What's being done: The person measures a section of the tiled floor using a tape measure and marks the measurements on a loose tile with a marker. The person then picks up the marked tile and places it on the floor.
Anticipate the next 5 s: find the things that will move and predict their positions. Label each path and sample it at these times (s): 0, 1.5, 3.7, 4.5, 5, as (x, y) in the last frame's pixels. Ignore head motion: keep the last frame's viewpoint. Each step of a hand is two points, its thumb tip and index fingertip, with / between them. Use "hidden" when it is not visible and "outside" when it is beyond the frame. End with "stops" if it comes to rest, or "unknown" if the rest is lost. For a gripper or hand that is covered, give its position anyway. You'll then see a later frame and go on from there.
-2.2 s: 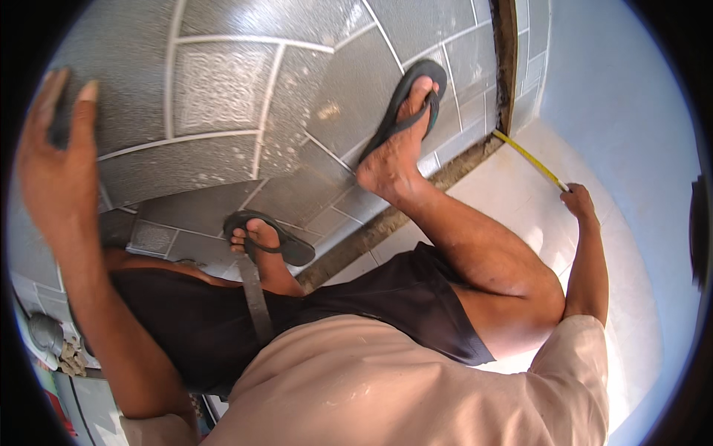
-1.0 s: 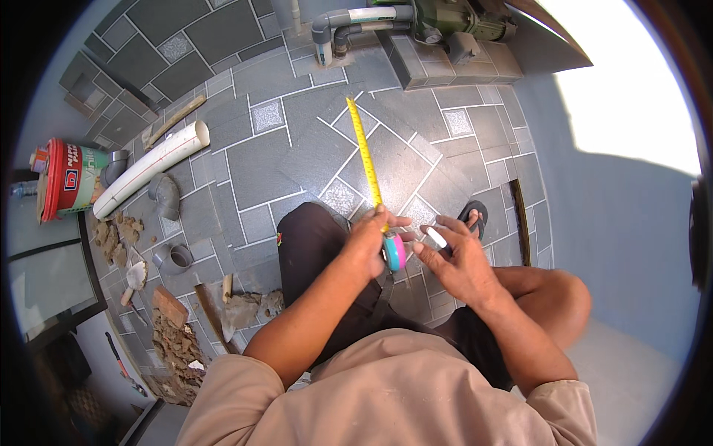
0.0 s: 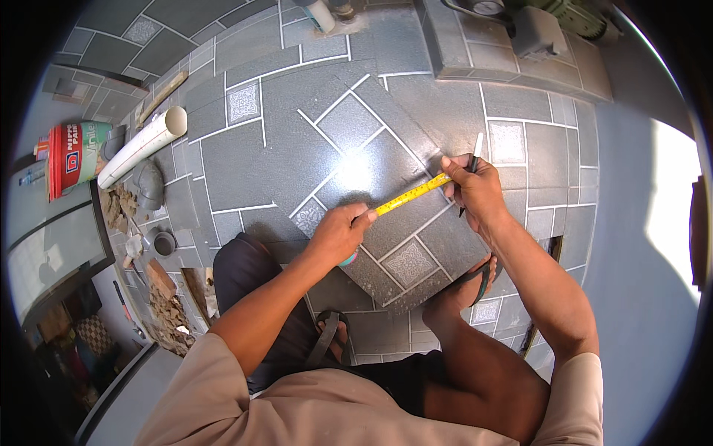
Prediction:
tape measure with yellow blade: (373, 217) (299, 125) (321, 186) (334, 246) (378, 210)
black marker with white cap: (475, 159) (380, 68) (495, 167) (410, 213) (458, 183)
left hand: (369, 214)/(362, 227) (287, 135)/(283, 151) (318, 177)/(318, 202) (337, 218)/(338, 240) (365, 219)/(355, 234)
right hand: (442, 159)/(445, 167) (358, 72)/(356, 67) (474, 177)/(464, 166) (433, 210)/(414, 187) (438, 185)/(434, 178)

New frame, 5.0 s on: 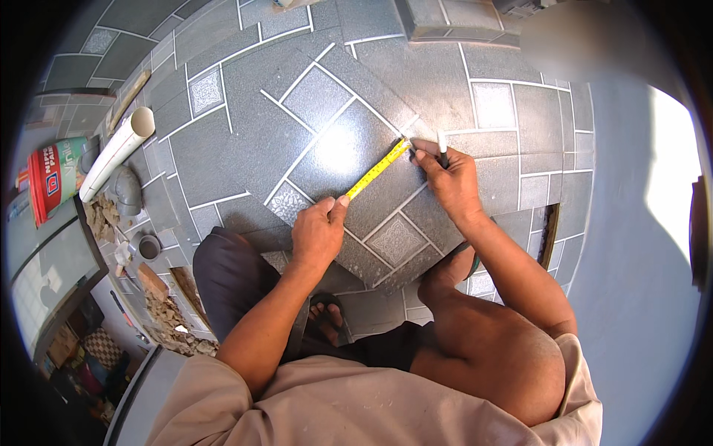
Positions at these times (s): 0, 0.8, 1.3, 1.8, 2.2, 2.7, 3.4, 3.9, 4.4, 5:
tape measure with yellow blade: (359, 187) (353, 181) (353, 180) (351, 180) (350, 182) (350, 182) (349, 184) (359, 187) (413, 257) (542, 178)
black marker with white cap: (443, 153) (470, 121) (416, 103) (411, 111) (409, 117) (410, 118) (409, 118) (452, 90) (476, 197) hidden
left hand: (345, 199)/(336, 215) (345, 195)/(335, 210) (345, 197)/(335, 214) (347, 196)/(335, 214) (347, 197)/(336, 215) (348, 197)/(336, 215) (348, 198)/(336, 216) (349, 202)/(336, 219) (411, 209)/(412, 226) (360, 206)/(359, 202)
right hand: (421, 156)/(417, 148) (443, 115)/(434, 124) (395, 127)/(393, 124) (396, 135)/(394, 133) (397, 144)/(394, 138) (396, 145)/(393, 139) (395, 144)/(393, 138) (436, 88)/(422, 100) (457, 206)/(459, 197) (527, 172)/(541, 147)

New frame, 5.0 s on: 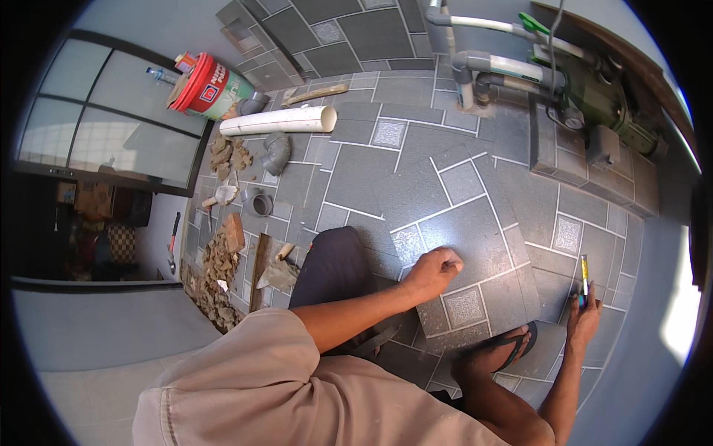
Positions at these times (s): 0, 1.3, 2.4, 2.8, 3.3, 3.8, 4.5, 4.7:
black marker with white cap: hidden hidden (628, 389) (631, 325) (504, 277) (477, 218) (281, 61) (277, 59)
left hand: (461, 266)/(459, 265) (354, 213)/(352, 199) (358, 204)/(359, 200) (353, 207)/(354, 204) (345, 203)/(344, 199) (361, 166)/(341, 159) (366, 172)/(344, 163) (367, 171)/(345, 163)

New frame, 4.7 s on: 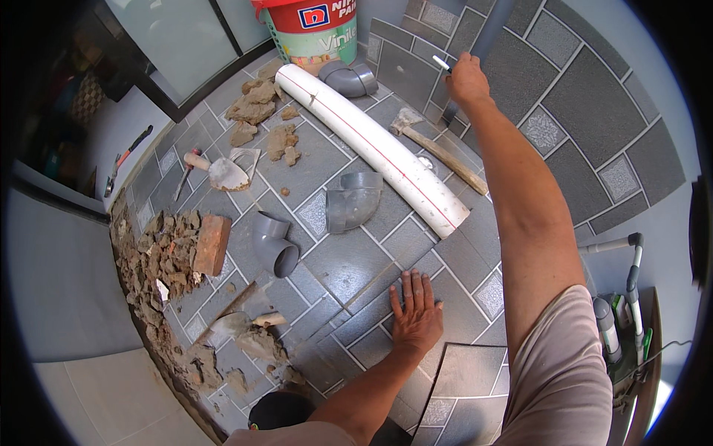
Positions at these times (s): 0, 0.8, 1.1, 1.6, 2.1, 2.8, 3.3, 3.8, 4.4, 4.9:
black marker with white cap: (443, 65) (582, 375) outside outside (471, 425) (465, 411) (475, 422) stops
smaller cut gray tile: (408, 64) (539, 331) (543, 443) (451, 421) (454, 386) (453, 366) (458, 372) stops
left hand: (440, 305)/(423, 276) (440, 299)/(426, 270) (429, 287)/(416, 260) (449, 340)/(439, 336) (455, 332)/(432, 321) (463, 328)/(442, 313) stops
right hand: (453, 73)/(463, 60) (662, 194)/(649, 204) outside outside (466, 420)/(461, 418) (456, 406)/(451, 410) (467, 417)/(462, 421) (468, 419)/(464, 423) stops

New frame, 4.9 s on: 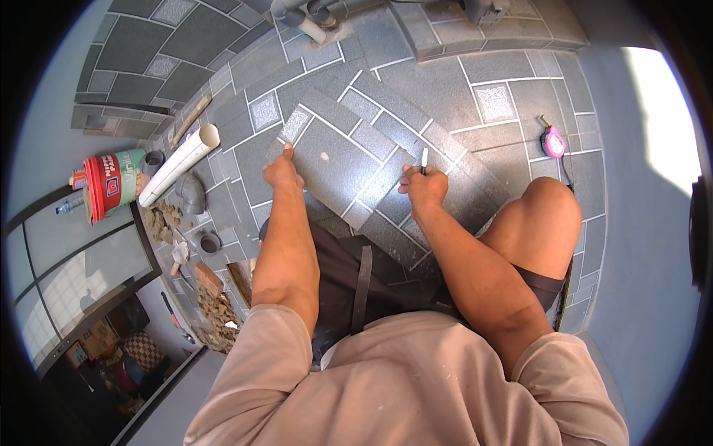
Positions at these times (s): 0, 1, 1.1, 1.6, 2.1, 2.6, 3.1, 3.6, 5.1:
black marker with white cap: (424, 163) (424, 162) (424, 161) (423, 162) (425, 160) (385, 98) (344, 94) (365, 98) (471, 157)
right hand: (406, 167)/(408, 173) (406, 168)/(407, 174) (406, 168)/(407, 174) (406, 167)/(407, 173) (407, 166)/(408, 173) (377, 93)/(375, 96) (337, 97)/(337, 91) (360, 102)/(360, 100) (454, 142)/(457, 158)

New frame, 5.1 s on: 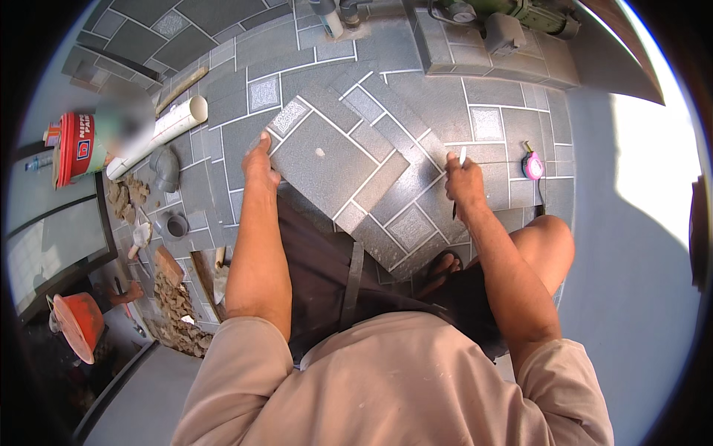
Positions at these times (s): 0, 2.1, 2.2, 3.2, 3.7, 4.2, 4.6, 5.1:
black marker with white cap: (460, 167) (462, 143) (462, 143) (464, 141) (446, 115) (427, 130) (432, 125) (439, 121)
smaller cut gray tile: (332, 159) (415, 206) stops
left hand: (268, 133)/(268, 141) (380, 229)/(372, 241) stops
right hand: (447, 152)/(446, 167) (451, 142)/(455, 139) (450, 142)/(455, 139) (452, 140)/(456, 138) (442, 109)/(440, 115) (416, 131)/(420, 133) (420, 129)/(424, 131) (429, 121)/(434, 124)

